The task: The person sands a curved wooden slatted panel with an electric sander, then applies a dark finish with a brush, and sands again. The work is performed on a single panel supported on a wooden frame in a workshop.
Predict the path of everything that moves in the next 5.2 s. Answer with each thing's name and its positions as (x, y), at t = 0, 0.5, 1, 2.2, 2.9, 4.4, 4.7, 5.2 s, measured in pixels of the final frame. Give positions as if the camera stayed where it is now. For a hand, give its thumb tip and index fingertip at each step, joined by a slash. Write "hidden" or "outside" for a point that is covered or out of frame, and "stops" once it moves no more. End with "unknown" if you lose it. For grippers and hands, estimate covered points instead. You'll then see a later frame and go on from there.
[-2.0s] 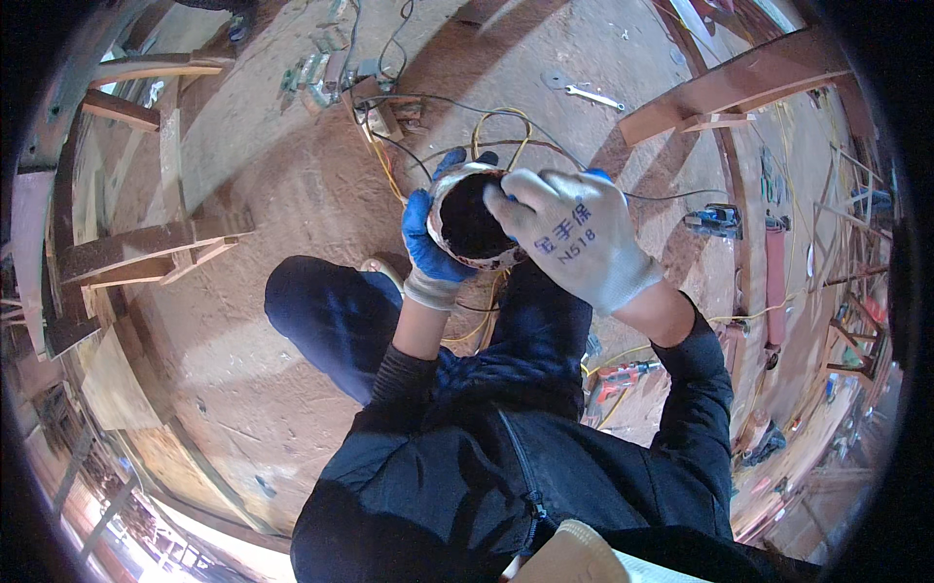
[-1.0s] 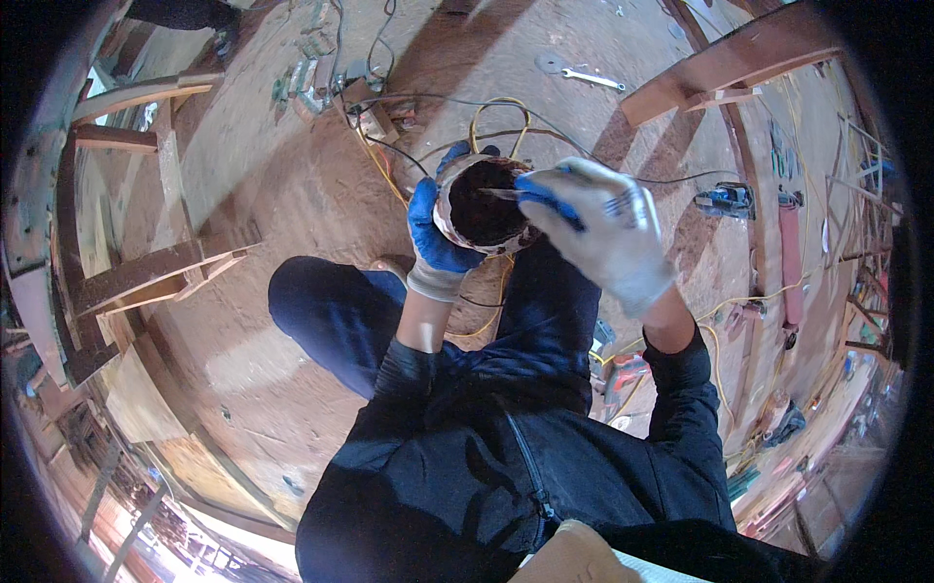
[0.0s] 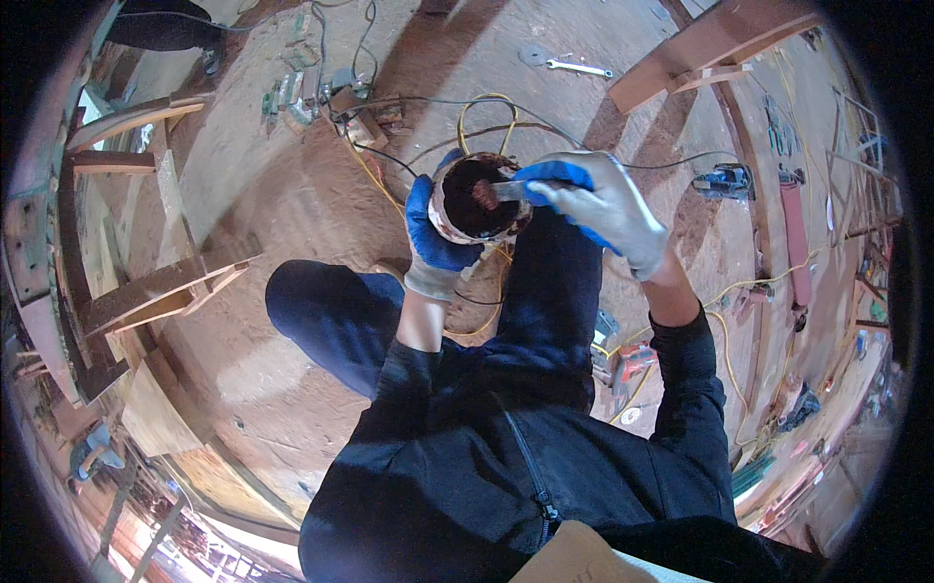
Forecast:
small stained cup of dark finish: (479, 198) (492, 187) (487, 200) (495, 207) (466, 216) (502, 161) (516, 140) (494, 186)
small flat metal applicator: (502, 192) (495, 203) hidden (509, 220) outside (605, 36) (569, 150) hidden
left hand: (407, 179)/(467, 152) (435, 168)/(473, 142) (419, 185)/(466, 143) (425, 191)/(464, 142) (399, 204)/(444, 169) (421, 146)/(494, 117) (415, 128)/(497, 89) (423, 167)/(488, 145)
right hand: (531, 191)/(520, 184) (515, 208)/(512, 196) (518, 211)/(517, 192) (539, 221)/(529, 216) (736, 12)/outside (660, 75)/(624, 34) (619, 150)/(589, 130) unknown

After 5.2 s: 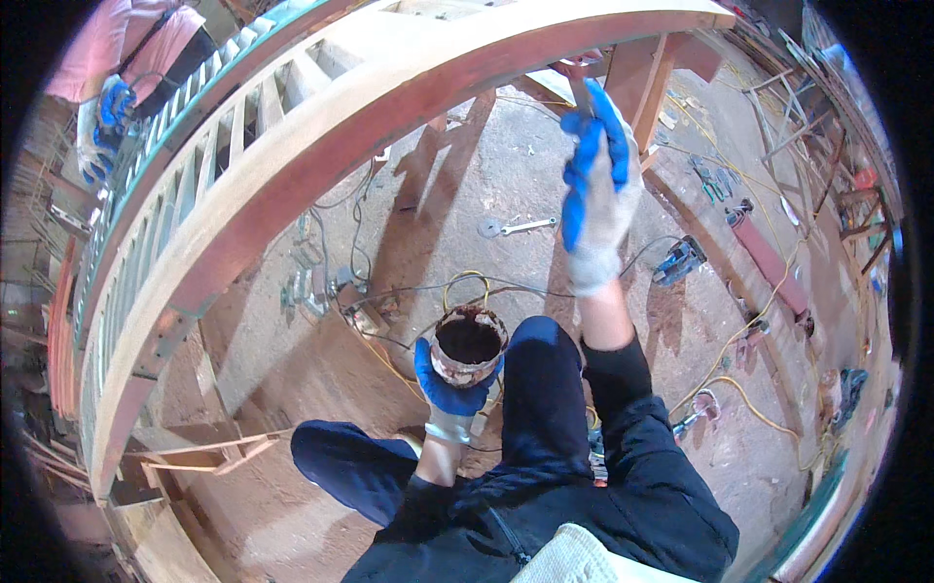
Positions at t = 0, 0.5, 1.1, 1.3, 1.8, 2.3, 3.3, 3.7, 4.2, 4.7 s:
small stained cup of dark finish: (468, 345) (447, 350) (459, 355) stops
small flat metal applicator: (581, 90) (517, 93) (492, 97) (512, 72) (469, 108) (478, 93) (433, 109) (431, 117) (514, 74) (530, 72)
left hand: (414, 341)/(458, 316) (396, 348)/(440, 323) (410, 349)/(457, 326) stops
right hand: (587, 135)/(584, 100) (528, 149)/(534, 109) (530, 154)/(527, 127) (528, 148)/(528, 114) (505, 170)/(501, 136) (497, 176)/(493, 137) (460, 183)/(449, 143) (471, 184)/(466, 143) (523, 143)/(531, 98) (536, 139)/(534, 103)

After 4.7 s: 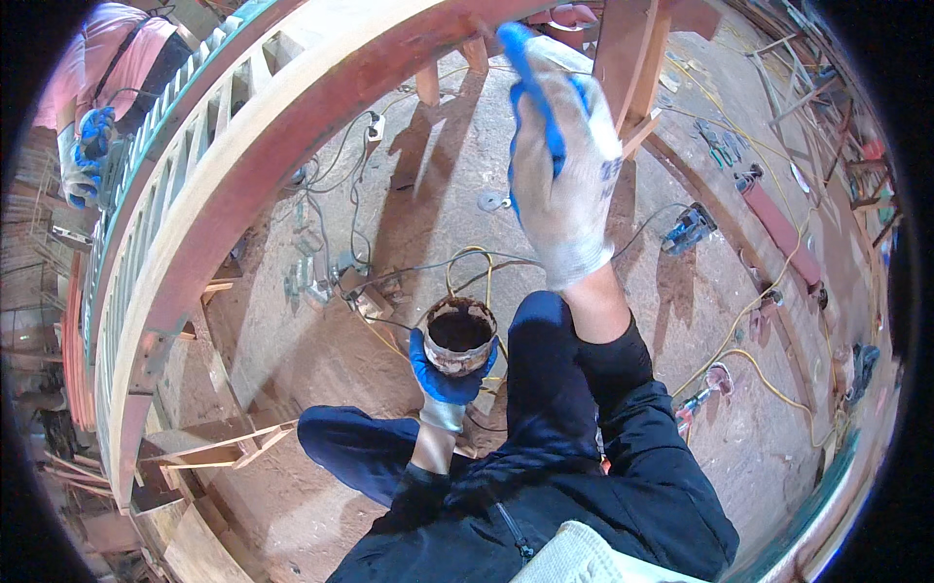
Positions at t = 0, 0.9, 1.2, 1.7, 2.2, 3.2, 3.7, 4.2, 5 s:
small stained cup of dark finish: (460, 335) (463, 337) (462, 337) (456, 340) (449, 342) (448, 375) hidden (852, 174) (692, 100)
small flat metal applicator: (493, 34) (474, 23) (491, 18) (450, 57) (415, 81) (655, 370) (766, 569) (868, 232) outside
left hand: (410, 331)/(451, 307) (413, 332)/(456, 311) (411, 333)/(454, 310) (408, 337)/(451, 315) (402, 341)/(444, 318) (415, 344)/(476, 337) unknown
right hand: (508, 107)/(501, 67) (487, 109)/(487, 48) (494, 107)/(495, 41) (497, 130)/(487, 89) (466, 152)/(451, 109) (662, 380)/(652, 392) (764, 573)/(762, 580) (872, 235)/(872, 242) (751, 19)/(746, 3)

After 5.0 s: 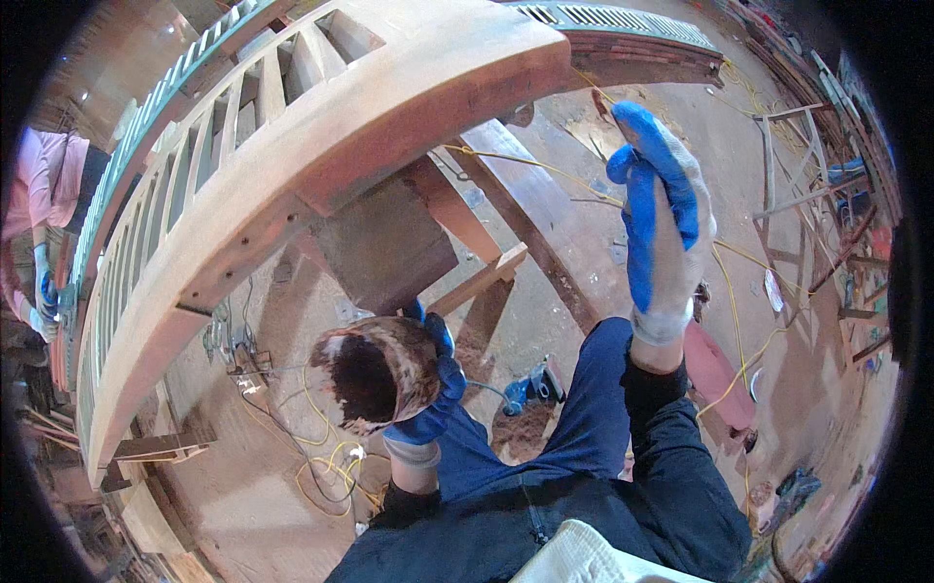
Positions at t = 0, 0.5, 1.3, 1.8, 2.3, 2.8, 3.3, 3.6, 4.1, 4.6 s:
small stained cup of dark finish: (374, 373) (342, 369) (369, 372) (417, 360) (413, 363) (412, 366) (417, 361) stops
small flat metal applicator: (604, 106) (521, 91) (517, 79) (509, 122) (487, 88) (468, 92) (437, 128) (450, 121) (491, 96) (507, 74)
left hand: (352, 349)/(386, 300) (319, 365)/(352, 301) (342, 360)/(372, 304) (386, 359)/(418, 305) (380, 360)/(424, 308) (376, 365)/(418, 316) (382, 361)/(425, 315) (384, 362)/(424, 318) stops
right hand: (628, 168)/(630, 116) (546, 166)/(543, 128) (523, 175)/(527, 134) (532, 197)/(537, 147) (500, 177)/(504, 119) (497, 174)/(488, 123) (486, 192)/(474, 140) (492, 191)/(490, 133) (518, 176)/(517, 122) (521, 167)/(518, 120)

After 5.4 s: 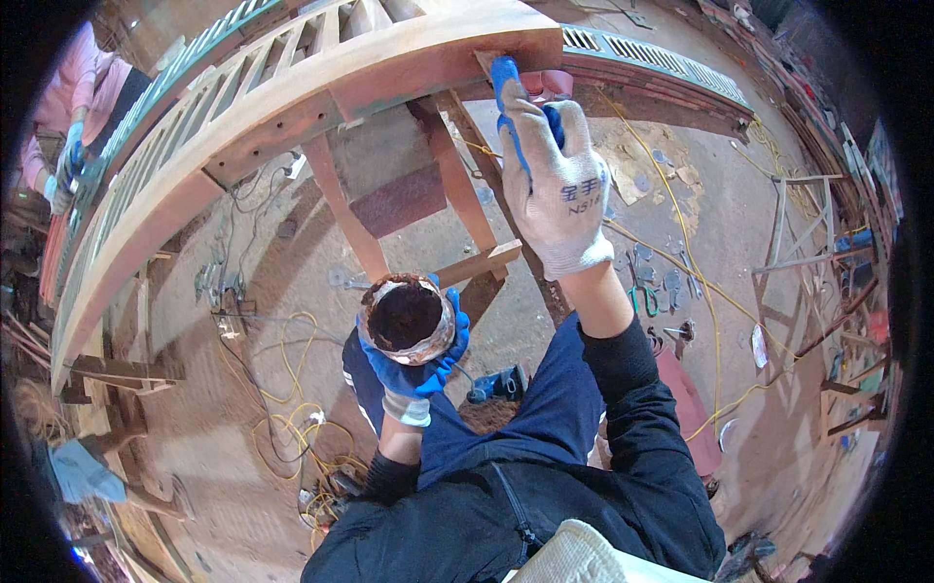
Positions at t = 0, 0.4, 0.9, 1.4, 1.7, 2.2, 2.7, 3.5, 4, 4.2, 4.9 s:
small flat metal applicator: (489, 64) (487, 75) (480, 63) (480, 80) (486, 75) (510, 94) (535, 68) (518, 59) (528, 57) (471, 91) (462, 227)
right hand: (509, 130)/(504, 91) (528, 141)/(515, 104) (524, 136)/(507, 99) (515, 148)/(502, 109) (502, 150)/(494, 97) (523, 154)/(522, 112) (544, 135)/(546, 96) (507, 136)/(519, 86) (521, 137)/(527, 85) (503, 156)/(506, 98) (527, 278)/(518, 275)

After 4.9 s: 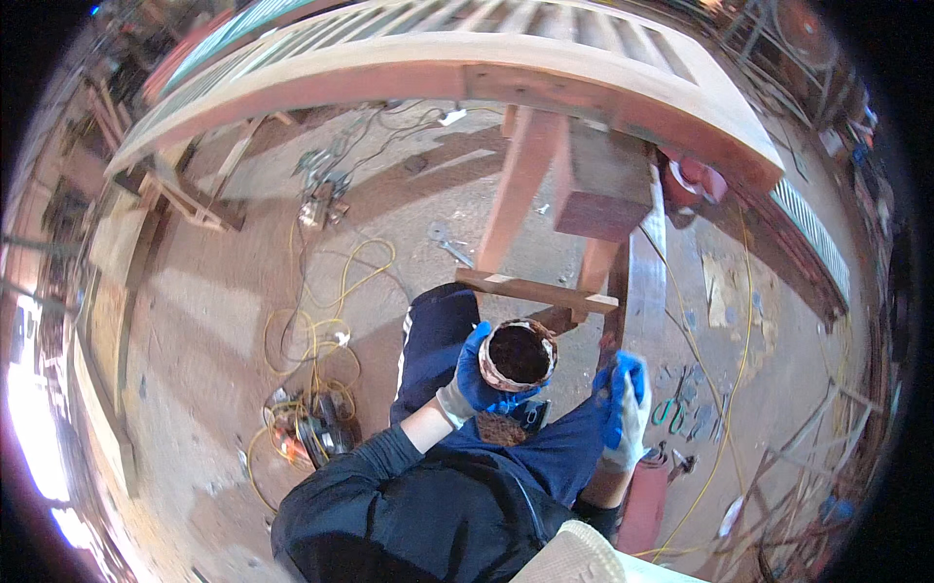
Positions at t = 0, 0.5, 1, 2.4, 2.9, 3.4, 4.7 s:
small stained cup of dark finish: (518, 356) (501, 349) (503, 337) (641, 350) (643, 354) (643, 354) hidden
small flat metal applicator: (608, 304) (568, 327) (525, 333) hidden hidden hidden hidden
blue electric sander: (528, 414) (528, 414) (528, 414) (528, 414) (528, 414) (515, 429) (225, 464)
left hand: (478, 318)/(534, 323) (469, 324)/(518, 320) (458, 310)/(502, 298) (499, 357)/(497, 327) (532, 373)/(532, 368) (530, 372)/(530, 365) (373, 441)/(383, 438)
right hand: (621, 366)/(615, 357) (588, 344)/(583, 328) (545, 341)/(554, 317) (635, 337)/(647, 340) (583, 357)/(580, 358) (540, 398)/(519, 393) (370, 479)/(383, 449)

